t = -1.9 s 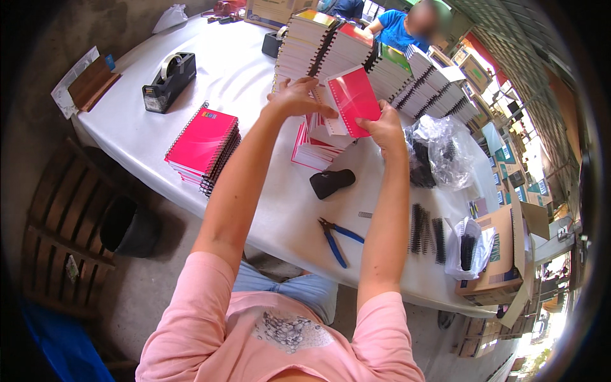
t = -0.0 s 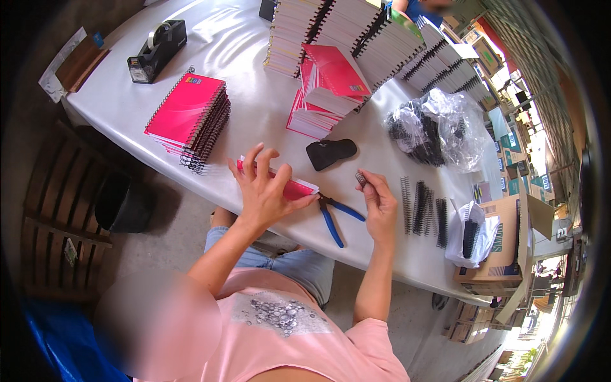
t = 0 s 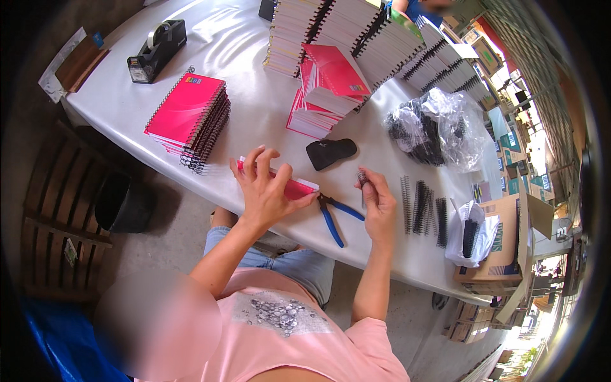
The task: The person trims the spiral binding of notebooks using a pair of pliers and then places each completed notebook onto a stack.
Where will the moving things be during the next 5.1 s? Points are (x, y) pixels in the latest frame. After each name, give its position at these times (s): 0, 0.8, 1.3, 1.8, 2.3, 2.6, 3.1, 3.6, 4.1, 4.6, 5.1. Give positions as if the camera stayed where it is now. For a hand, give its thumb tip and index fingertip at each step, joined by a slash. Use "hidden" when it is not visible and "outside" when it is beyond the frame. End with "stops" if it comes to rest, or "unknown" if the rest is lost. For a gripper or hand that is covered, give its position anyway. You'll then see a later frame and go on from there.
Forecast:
pink notebook: (280, 182) (281, 183) (283, 178) (287, 176) (286, 179) (282, 187) (281, 191) (285, 186) (289, 185) (290, 181) (277, 157)
blue-handled pliers: (333, 212) (333, 212) (333, 212) (333, 212) (333, 212) (333, 212) (333, 212) (333, 212) (333, 212) (333, 212) (314, 203)
black rubber pad: (330, 153) (330, 153) (330, 153) (330, 153) (330, 153) (330, 152) (330, 216) (307, 191) (286, 171) (340, 149) (346, 164)
black spiral coil: (364, 180) (379, 203) (336, 195) (337, 197) (338, 200) (338, 224) (330, 223) (322, 206) (294, 183) (294, 175) (285, 154)
left hand: (311, 195)/(285, 178) (308, 194)/(290, 178) (310, 189)/(293, 177) (313, 192)/(293, 169) (308, 194)/(290, 173) (302, 203)/(281, 181) (305, 201)/(279, 183) (302, 201)/(276, 166) (298, 202)/(264, 152) (286, 175)/(263, 153) (274, 169)/(232, 136)
right hand: (365, 184)/(364, 168) (366, 202)/(372, 184) (329, 190)/(326, 178) (327, 186)/(322, 173) (332, 197)/(321, 184) (349, 158)/(339, 146) (333, 199)/(324, 191) (323, 189)/(310, 174) (307, 174)/(293, 162) (347, 170)/(350, 148) (313, 216)/(317, 194)

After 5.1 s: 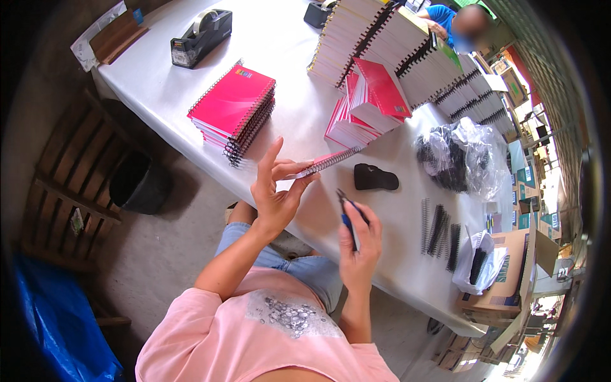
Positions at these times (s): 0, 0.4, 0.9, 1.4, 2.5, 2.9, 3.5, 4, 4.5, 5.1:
pink notebook: (321, 163) (319, 157) (325, 164) (251, 99) (234, 96) stops
pink notebook: (384, 89) (384, 89) (384, 89) (384, 89) (387, 94) (406, 89) (319, 184) (317, 184) (322, 181) (324, 182)
blue-handled pliers: (348, 213) (325, 208) (364, 223) (377, 229) stops
black spiral coil: (330, 161) (332, 156) (330, 148) (236, 70) (217, 82) stops
black spiral coil: hidden hidden hidden hidden hidden hidden (426, 216) (377, 217) (365, 219) (365, 220)
left hand: (314, 174)/(280, 136) (303, 178)/(281, 142) (289, 157)/(259, 123) (209, 119)/(190, 90) (120, 153)/(116, 138) (337, 140)/(320, 105) (333, 209)/(327, 187) (341, 204)/(328, 185) (344, 205)/(332, 185) (344, 204)/(332, 180)
right hand: (344, 225)/(351, 205) (322, 221)/(324, 195) (355, 227)/(370, 205) (296, 82)/(303, 65) (394, 89)/(415, 89) (405, 98)/(417, 99) (426, 228)/(431, 222) (377, 222)/(384, 194) (361, 205)/(354, 199) (363, 209)/(359, 198)

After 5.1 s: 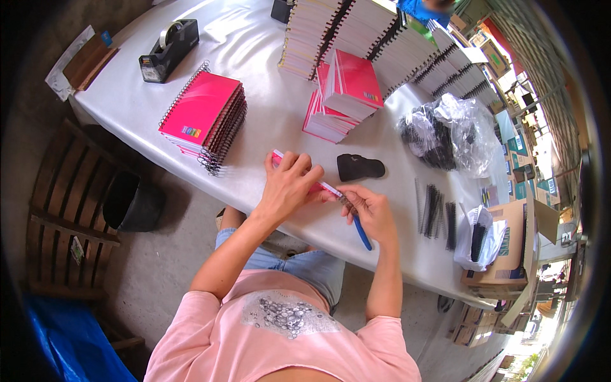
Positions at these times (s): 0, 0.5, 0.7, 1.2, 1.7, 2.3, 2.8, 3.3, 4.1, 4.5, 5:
pink notebook: (305, 179) (304, 181) (308, 182) (307, 181) (309, 179) (316, 185) (311, 192) (308, 197) (310, 188) (308, 188) (316, 191)
black rubber pad: (360, 167) (377, 204) (369, 207) (346, 195) (339, 167) (351, 210) (358, 179) (383, 204) (342, 201) (348, 203) (315, 181)
black spiral coil: (353, 211) (351, 220) (355, 224) (353, 210) (354, 174) (360, 186) (357, 193) (345, 215) (341, 215) (339, 208) (329, 198)
left hand: (330, 198)/(314, 175) (328, 204)/(311, 178) (326, 203)/(311, 178) (325, 195)/(303, 172) (323, 185)/(318, 176) (321, 189)/(316, 177) (325, 197)/(315, 186) (326, 211)/(310, 188) (327, 209)/(310, 179) (325, 199)/(302, 163) (323, 204)/(292, 153)
right hand: (349, 200)/(344, 190) (362, 190)/(362, 174) (355, 190)/(347, 185) (348, 191)/(343, 177) (330, 198)/(344, 178) (342, 238)/(359, 217) (350, 211)/(365, 197) (379, 220)/(391, 192) (348, 202)/(347, 191) (342, 192)/(340, 177) (325, 180)/(320, 168)

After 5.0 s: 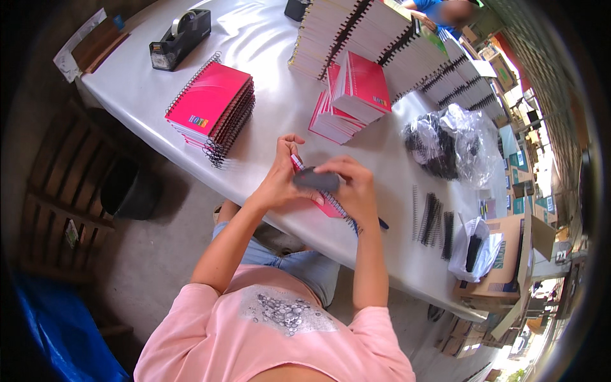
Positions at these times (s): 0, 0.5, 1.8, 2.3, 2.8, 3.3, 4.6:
pink notebook: (318, 191) (319, 191) (308, 154) (307, 167) (277, 138) (219, 74) (207, 95)
pink notebook: (368, 82) (368, 82) (368, 82) (368, 82) (368, 82) (368, 82) (387, 79)
blue-handled pliers: (364, 224) (364, 224) (321, 210) (357, 218) (365, 228) stops
black rubber pad: (317, 180) (333, 172) (374, 175) stops
black spiral coil: (329, 199) (325, 195) (321, 156) (318, 150) (265, 109) (206, 64) (230, 106)
left hand: (323, 204)/(296, 152) (325, 204)/(300, 147) (304, 180)/(288, 182) (286, 158)/(253, 135) (205, 146)/(187, 122) (161, 114)/(180, 97) (233, 140)/(198, 102)
right hand: (326, 180)/(323, 168) (322, 176)/(320, 162) (313, 227)/(323, 199) (349, 227)/(358, 207) (314, 123)/(334, 92) (197, 89)/(167, 65) (393, 93)/(406, 97)

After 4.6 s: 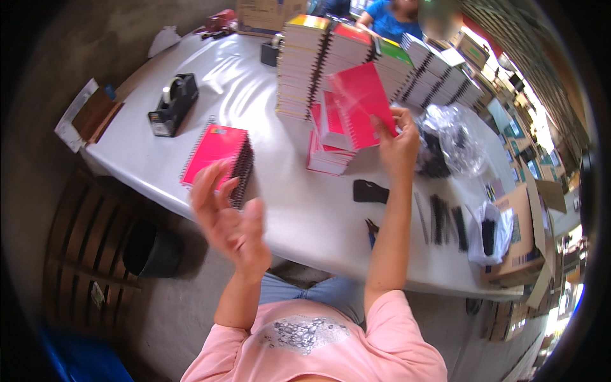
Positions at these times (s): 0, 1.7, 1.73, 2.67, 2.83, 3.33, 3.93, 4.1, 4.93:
pink notebook: (363, 105) (310, 211) (310, 211) (316, 220) (322, 225) (320, 221) (326, 215) stops
black rubber pad: (370, 192) (370, 192) (370, 192) (392, 200) (359, 218) (372, 217) (341, 209) (345, 217) (333, 192)
black spiral coil: (422, 218) (361, 226) (361, 226) (362, 234) (364, 230) (369, 233) (348, 226) (351, 227) (332, 209)
left hand: (243, 197)/(209, 171) (339, 224)/(324, 198) (339, 223)/(323, 197) (341, 235)/(319, 214) (340, 232)/(318, 219) (342, 233)/(319, 219) (338, 229)/(316, 203) (335, 223)/(307, 185) (328, 212)/(300, 182)
right hand: (370, 117)/(383, 117) (354, 228)/(345, 217) (353, 229)/(345, 217) (380, 203)/(377, 189) (365, 224)/(355, 214) (363, 229)/(358, 222) (356, 219)/(343, 205) (353, 212)/(345, 195) (353, 196)/(338, 183)

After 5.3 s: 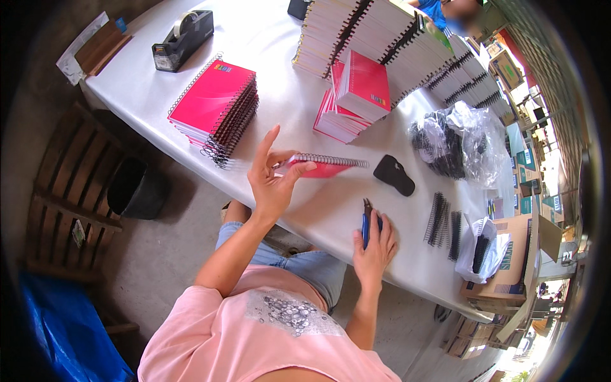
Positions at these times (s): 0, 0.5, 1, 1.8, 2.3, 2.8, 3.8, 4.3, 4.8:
pink notebook: (319, 167) (317, 156) (309, 152) (207, 90) stops
pink notebook: (368, 80) (368, 80) (368, 80) (368, 80) (368, 80) (373, 82) (360, 69) (408, 81) (401, 78)
blue-handled pliers: (369, 220) (334, 204) (347, 202) (381, 223) stops
black spiral coil: (329, 160) (325, 154) (317, 140) (191, 74) (190, 81) stops
left hand: (308, 165)/(279, 127) (304, 168)/(275, 140) (292, 155)/(253, 131) (176, 110)/(170, 96) (135, 130)/(120, 122) (344, 137)/(335, 90) (366, 139)/(355, 92) (383, 91)/(361, 55) (364, 90)/(347, 54)
right hand: (362, 229)/(380, 209) (328, 214)/(331, 189) (346, 215)/(346, 193) (237, 64)/(242, 51) (371, 78)/(390, 75) (376, 89)/(383, 91) (372, 82)/(379, 66) (409, 93)/(422, 82) (403, 92)/(412, 91)

